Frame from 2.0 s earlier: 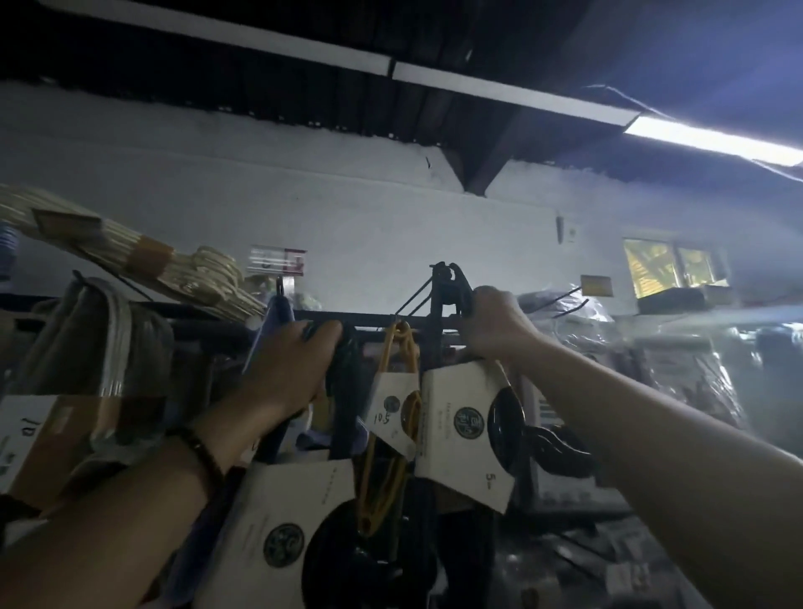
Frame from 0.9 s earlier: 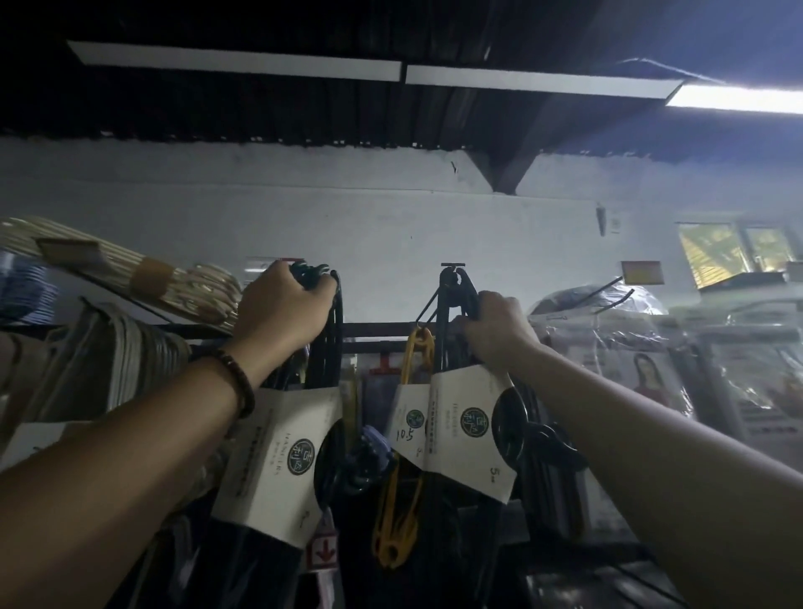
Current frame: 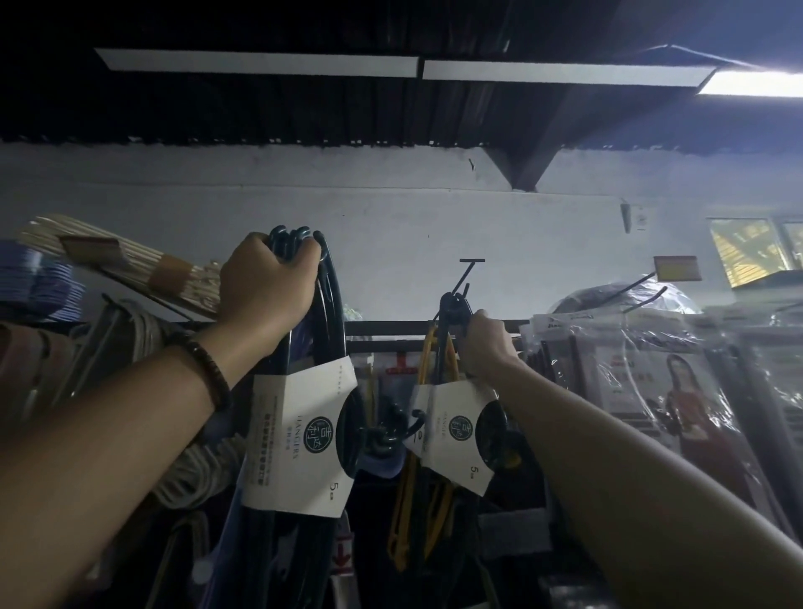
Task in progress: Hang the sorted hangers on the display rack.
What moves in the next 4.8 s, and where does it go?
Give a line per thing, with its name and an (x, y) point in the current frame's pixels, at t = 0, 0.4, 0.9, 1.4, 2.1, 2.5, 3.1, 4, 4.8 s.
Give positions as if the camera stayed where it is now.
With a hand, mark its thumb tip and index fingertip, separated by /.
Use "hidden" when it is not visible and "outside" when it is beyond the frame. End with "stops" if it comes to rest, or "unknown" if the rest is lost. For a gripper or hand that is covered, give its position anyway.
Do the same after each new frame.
dark green hanger pack: (304, 437) (327, 460) (384, 465) (480, 478) (490, 427) (479, 422) (440, 442) hidden hidden
left hand: (308, 238)/(300, 267) (342, 265)/(338, 294) (354, 253)/(366, 292) (434, 259)/(449, 304) (474, 399)/(452, 316) (477, 424)/(472, 347) (454, 456)/(438, 387) unknown
right hand: (466, 336)/(473, 336) (452, 356)/(467, 361) (382, 270)/(385, 301) (445, 312)/(451, 324) (483, 305)/(485, 315) (478, 321)/(477, 328) (461, 364)/(473, 352) unknown

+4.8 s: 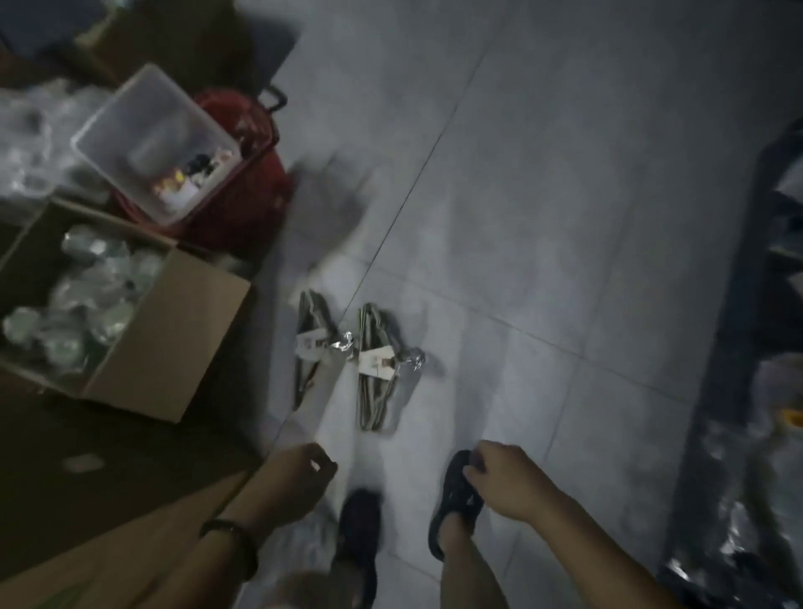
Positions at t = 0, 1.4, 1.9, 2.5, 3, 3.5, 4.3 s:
light green hanger pack: (379, 363) (403, 350) (538, 367) hidden hidden hidden hidden
light green hanger pack: (374, 363) (390, 350) (518, 362) hidden hidden hidden hidden
left hand: (336, 463)/(333, 466) (388, 363)/(376, 369) (494, 262)/(480, 268) unknown
right hand: (465, 465)/(477, 480) (409, 378)/(405, 373) (558, 409)/(555, 401) unknown

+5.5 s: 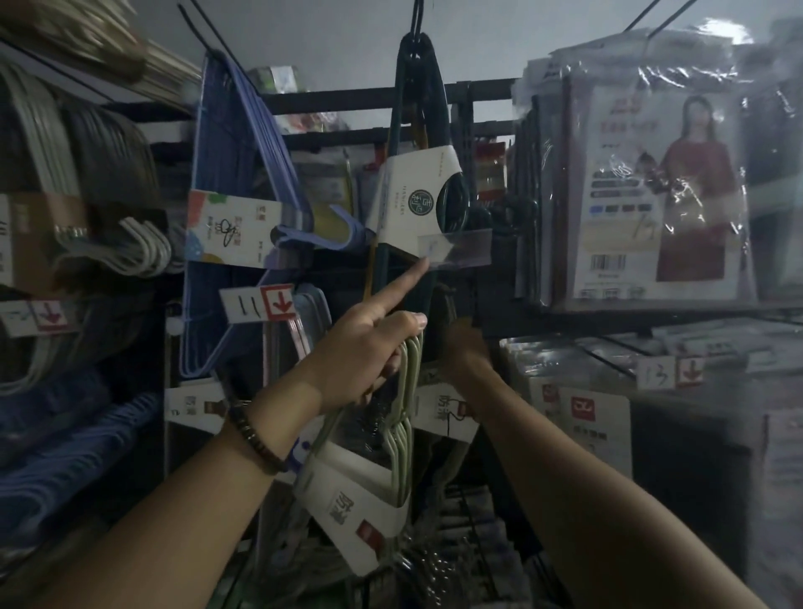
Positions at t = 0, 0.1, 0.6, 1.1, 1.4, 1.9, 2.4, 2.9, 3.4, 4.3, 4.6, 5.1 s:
light green hanger pack: (355, 502) (362, 509) (355, 521) (402, 553) (457, 488) (456, 441) (439, 402) (393, 444) hidden hidden hidden hidden
left hand: (422, 309)/(433, 254) (426, 316)/(431, 258) (435, 316)/(433, 247) (432, 291)/(433, 244) (415, 305)/(436, 242) (422, 329)/(439, 244) (427, 349)/(429, 252) (123, 603)/(120, 589) unknown
right hand: (443, 340)/(454, 336) (426, 339)/(441, 343) (458, 329)/(457, 342) (438, 433)/(438, 442) (485, 387)/(484, 390) (475, 359)/(470, 362) (449, 353)/(459, 357) (285, 500)/(298, 525) unknown

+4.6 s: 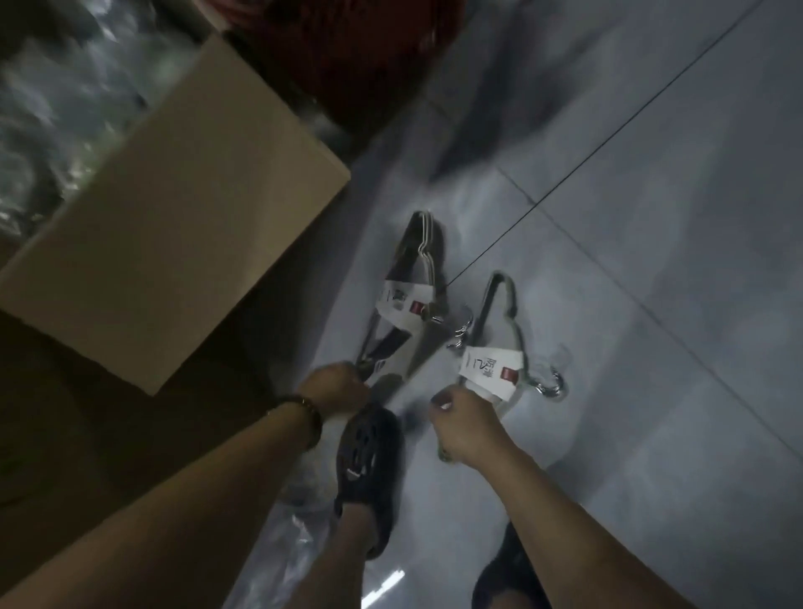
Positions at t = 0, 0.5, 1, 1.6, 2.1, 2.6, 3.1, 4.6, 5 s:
beige hanger pack: (404, 303) (404, 304) (415, 304) (456, 282) hidden hidden hidden hidden hidden
beige hanger pack: (399, 310) (399, 310) (409, 310) (445, 305) hidden hidden hidden hidden hidden
left hand: (370, 386)/(356, 389) (384, 350)/(362, 348) (364, 359)/(359, 353) (392, 441)/(355, 402) unknown
right hand: (427, 408)/(428, 412) (429, 400)/(430, 405) (430, 393)/(432, 402) (610, 303)/(633, 283) unknown

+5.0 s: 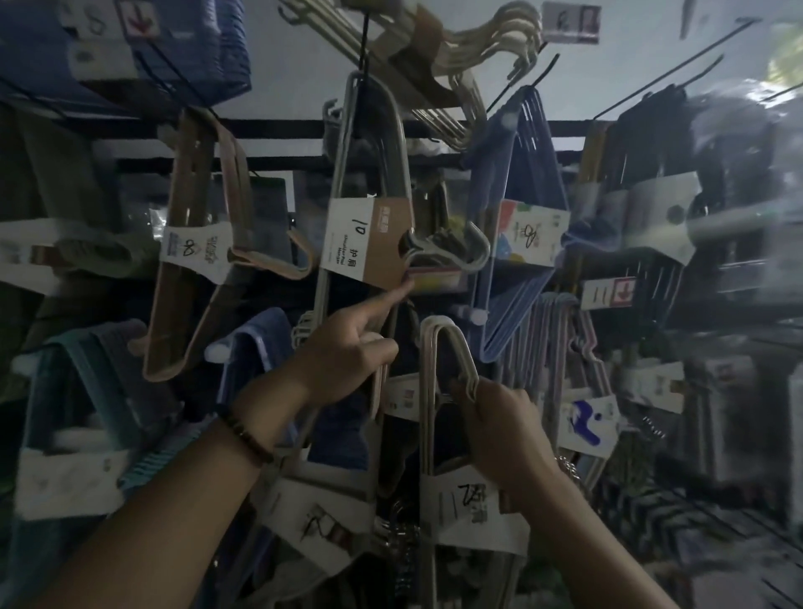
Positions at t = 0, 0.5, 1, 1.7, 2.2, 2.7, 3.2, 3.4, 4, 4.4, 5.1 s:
beige hanger pack: (470, 509) (465, 451) (421, 425) (411, 405) (401, 397) (401, 397) hidden hidden hidden hidden hidden
beige hanger pack: (314, 517) (294, 506) (316, 517) (334, 511) (367, 523) (432, 471) (416, 432) (412, 422) hidden hidden hidden
left hand: (386, 343)/(414, 279) (381, 329)/(409, 270) (393, 331)/(413, 271) (407, 343)/(412, 275) (411, 328)/(413, 273) (391, 328)/(405, 262) (400, 348)/(407, 263) (393, 367)/(393, 284) outside unknown
right hand: (456, 386)/(464, 415) (448, 343)/(459, 370) (428, 358)/(429, 365) (406, 356)/(414, 365) (399, 435)/(395, 425) (448, 377)/(448, 389) (426, 369)/(429, 370) (419, 379)/(434, 367) outside unknown

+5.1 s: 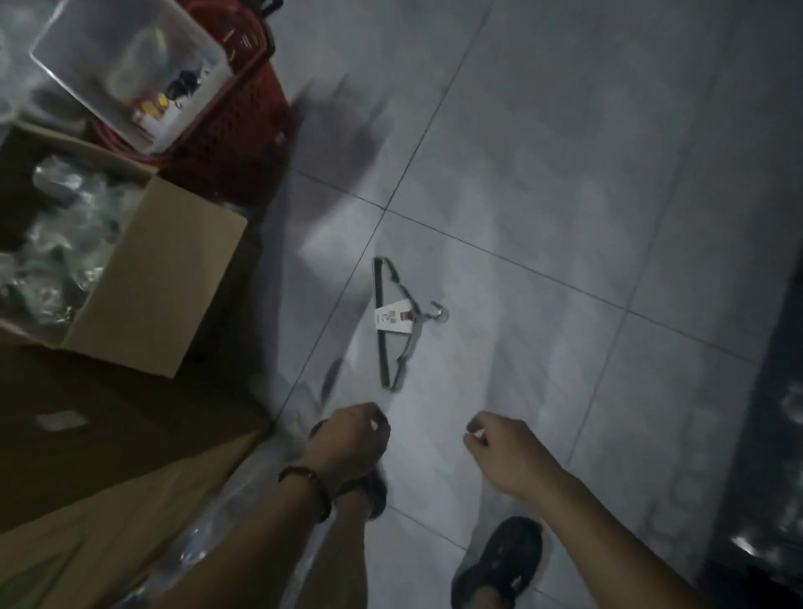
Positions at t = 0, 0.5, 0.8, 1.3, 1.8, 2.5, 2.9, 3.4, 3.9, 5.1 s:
light green hanger pack: (395, 319) (395, 319) (393, 317) (396, 337) (434, 251) hidden hidden hidden hidden hidden
left hand: (389, 422)/(387, 427) (373, 326)/(371, 318) (383, 314)/(374, 305) (374, 281)/(375, 281) outside unknown
right hand: (466, 433)/(470, 432) (404, 308)/(411, 308) (393, 297)/(405, 291) (395, 291)/(392, 298) (485, 57)/(507, 73) unknown

